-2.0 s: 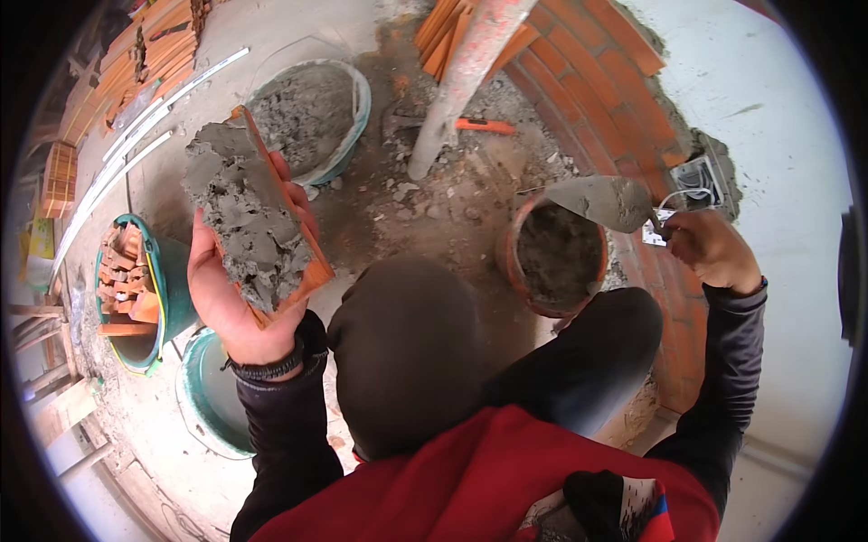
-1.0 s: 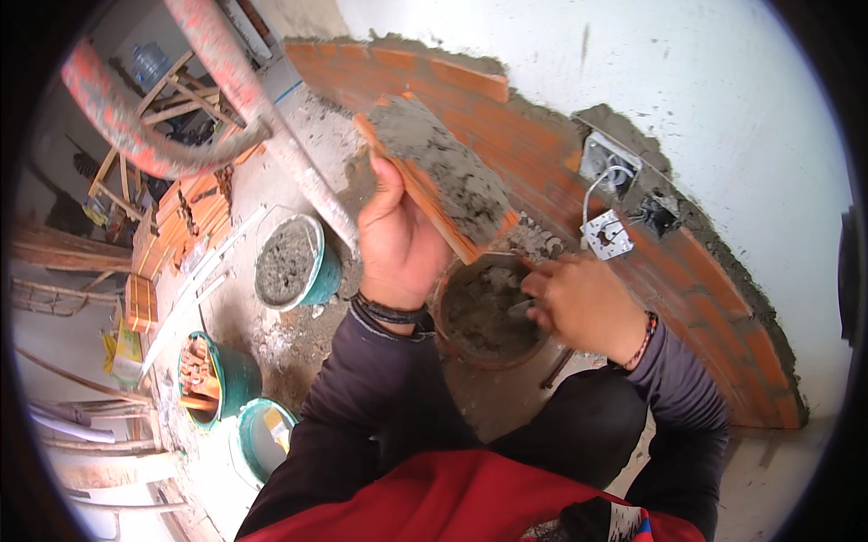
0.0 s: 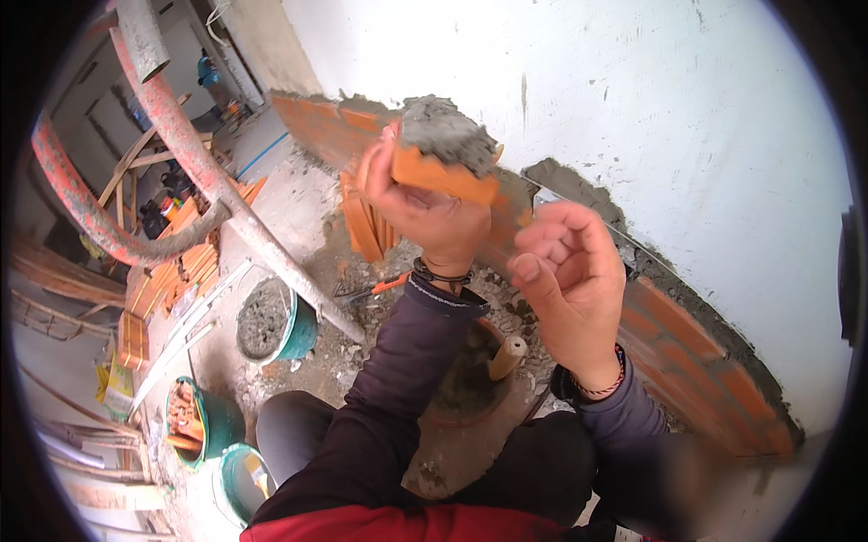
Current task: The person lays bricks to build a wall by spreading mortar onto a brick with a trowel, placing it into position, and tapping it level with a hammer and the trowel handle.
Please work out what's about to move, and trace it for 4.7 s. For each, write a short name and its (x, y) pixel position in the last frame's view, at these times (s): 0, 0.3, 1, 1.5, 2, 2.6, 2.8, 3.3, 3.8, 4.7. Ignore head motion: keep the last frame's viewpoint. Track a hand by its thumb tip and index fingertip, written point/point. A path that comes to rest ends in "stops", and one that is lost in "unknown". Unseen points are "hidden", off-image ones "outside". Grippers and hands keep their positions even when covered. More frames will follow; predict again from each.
thin orange brick with mortar: (445, 152) (446, 125) (475, 139) (479, 187) (490, 181) (503, 172) stops
thin white guide string: (624, 236) (624, 236) (576, 204) (538, 183) (546, 178) (535, 172) (528, 171) (516, 173) (470, 165) (470, 165)
left hand: (475, 148)/(387, 138) (497, 155)/(433, 155) (453, 134)/(480, 128) (465, 182)/(471, 181) (476, 169)/(482, 177) (492, 155)/(484, 173) (496, 152)/(485, 171) (502, 150)/(488, 172) (507, 156)/(490, 172) (545, 203)/(489, 172)
right hand: (507, 260)/(538, 208) (452, 196)/(537, 153) (533, 178)/(559, 162) (555, 205)/(567, 194) (578, 192)/(582, 193) (582, 185)/(584, 187) (581, 186)/(583, 186) (580, 187)/(583, 189) (546, 182)/(553, 171) (549, 182)/(550, 169)

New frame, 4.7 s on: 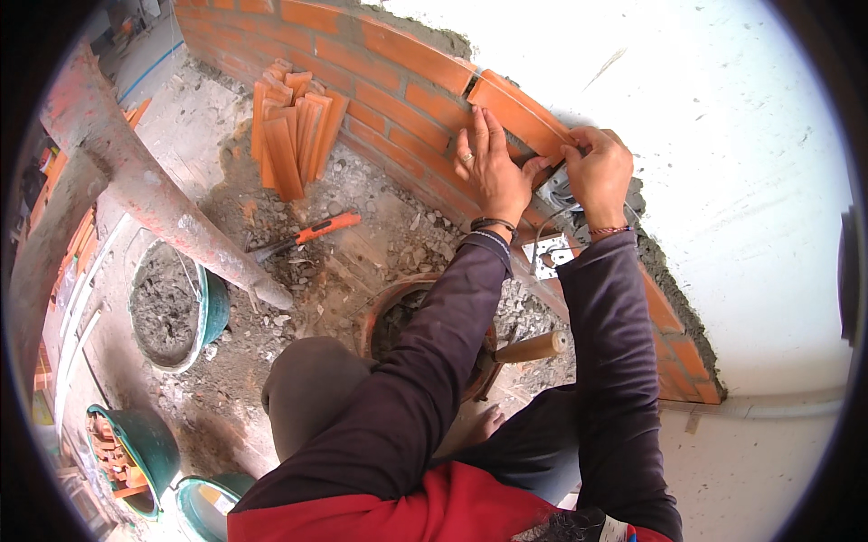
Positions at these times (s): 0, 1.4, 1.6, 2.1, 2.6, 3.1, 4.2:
orange and black claw hammer: (302, 237) (302, 237) (302, 237) (302, 237) (306, 231) (350, 123) (691, 220)
left hand: (545, 162)/(486, 112) (550, 159)/(483, 110) (556, 161)/(486, 113) (454, 51)/(436, 52) (332, 238)/(326, 218) (346, 138)/(331, 129) (513, 103)/(482, 108)
right hand: (567, 148)/(573, 135) (566, 146)/(570, 131) (569, 149)/(573, 132) (596, 110)/(609, 98) (611, 277)/(610, 261) (601, 279)/(600, 262) (740, 349)/(735, 322)

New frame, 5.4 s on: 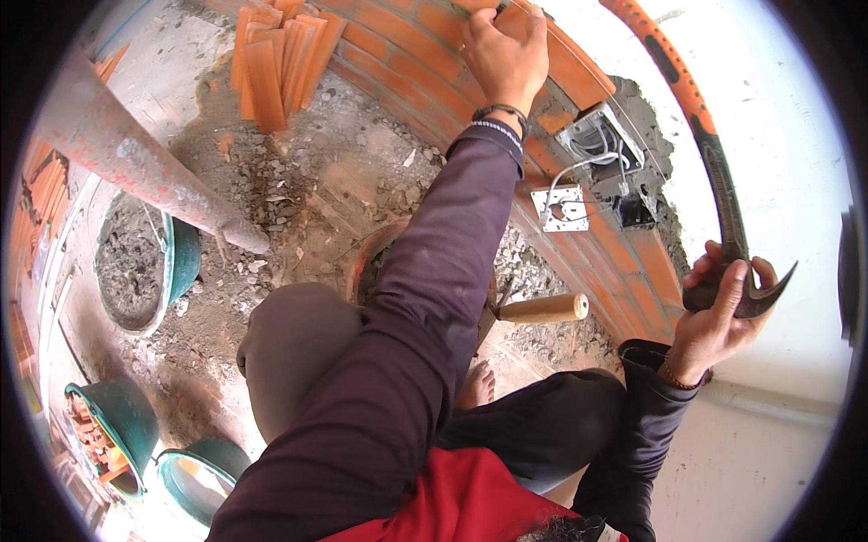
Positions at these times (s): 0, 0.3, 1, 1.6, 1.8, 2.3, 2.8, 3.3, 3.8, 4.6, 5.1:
orange and black claw hammer: (713, 156) (699, 172) (702, 174) (690, 167) (681, 165) (684, 149) (661, 130) (659, 127) (663, 131) (691, 171) (683, 173)
left hand: (538, 20)/(488, 12) (547, 19)/(501, 13) (548, 24)/(500, 17) (550, 23)/(500, 19) (548, 23)/(497, 20) (582, 87)/(495, 24) (578, 91)/(492, 23) (574, 86)/(491, 23) (575, 87)/(494, 20) (579, 94)/(497, 19) (578, 83)/(502, 20)
right hand: (740, 258)/(752, 252) (726, 260)/(741, 257) (735, 271)/(785, 270) (728, 264)/(774, 257) (720, 252)/(767, 241) (724, 246)/(770, 241) (706, 212)/(757, 201) (707, 206)/(757, 192) (707, 212)/(758, 198) (726, 266)/(771, 259) (721, 263)/(766, 255)

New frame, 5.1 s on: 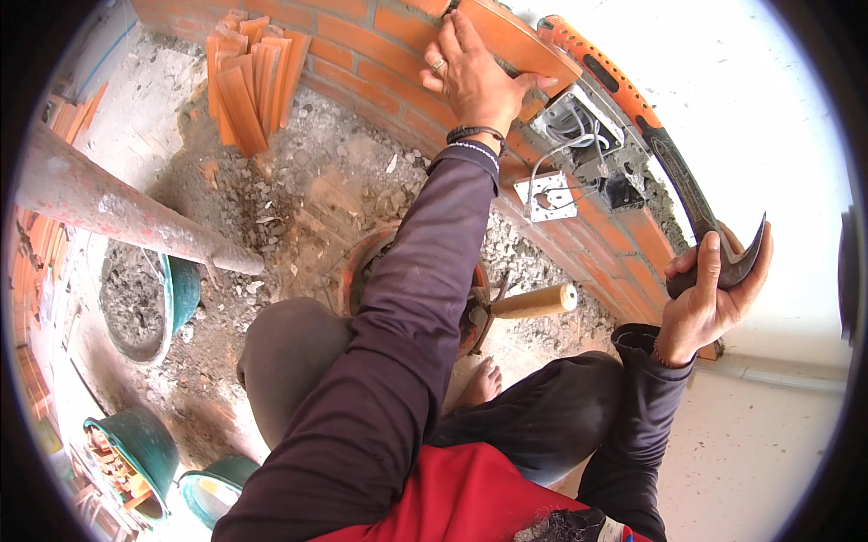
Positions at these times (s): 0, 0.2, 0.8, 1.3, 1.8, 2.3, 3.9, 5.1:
wooden-handled trowel: (503, 306) (503, 306) (503, 306) (503, 306) (503, 306) (503, 306) (503, 306) (505, 288)
orange and black claw hammer: (662, 146) (659, 140) (651, 131) (641, 120) (631, 110) (665, 119) (557, 337) (557, 337)
left hand: (547, 66)/(459, 14) (549, 82)/(454, 17) (549, 84)/(456, 17) (552, 83)/(455, 16) (552, 82)/(456, 17) (440, 35)/(425, 21) (507, 47)/(510, 28) outside
right hand: (715, 238)/(763, 224) (712, 233)/(760, 219) (704, 221)/(756, 206) unknown

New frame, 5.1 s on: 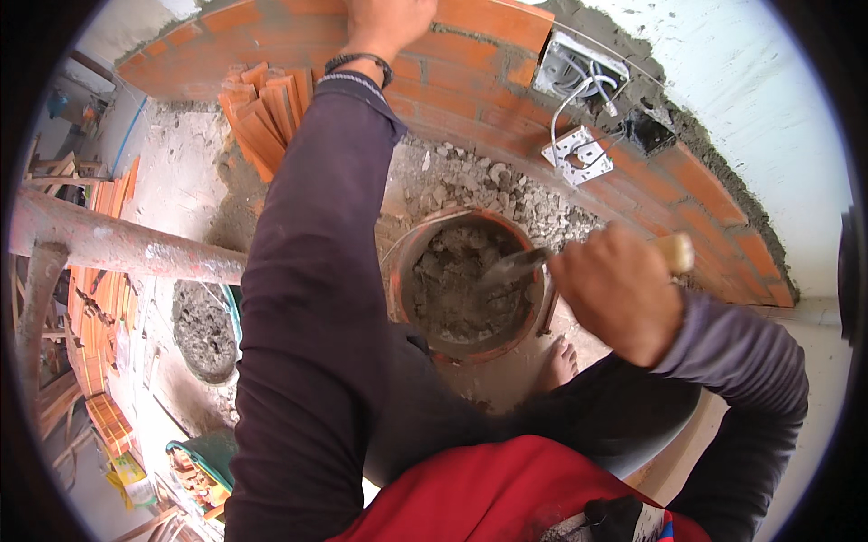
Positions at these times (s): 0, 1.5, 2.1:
wooden-handled trowel: (540, 259) (596, 286) (431, 80)
right hand: (571, 275)/(581, 276) (628, 302)/(627, 288) (449, 128)/(461, 121)

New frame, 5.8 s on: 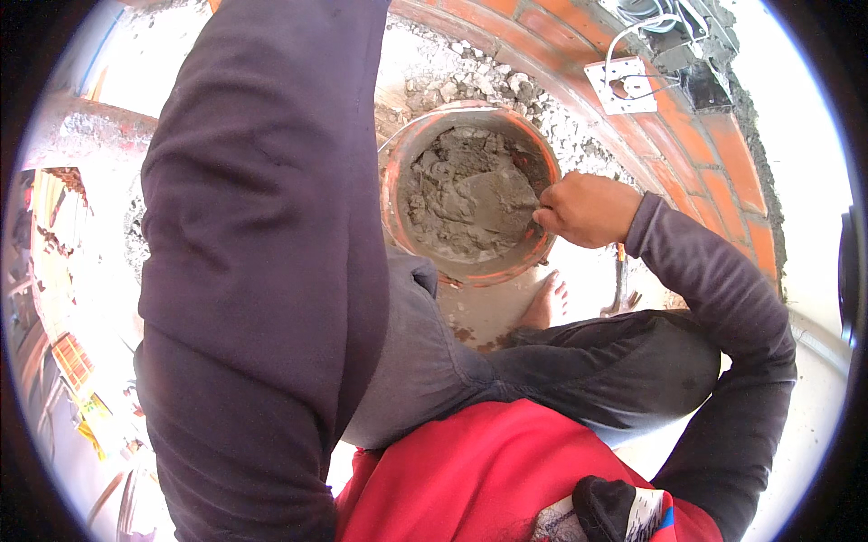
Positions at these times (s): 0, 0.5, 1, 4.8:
wooden-handled trowel: (513, 203) (539, 190) (606, 227) (672, 390)
right hand: (540, 218)/(560, 216) (589, 216)/(586, 197) (634, 246)/(634, 235) (650, 437)/(645, 446)

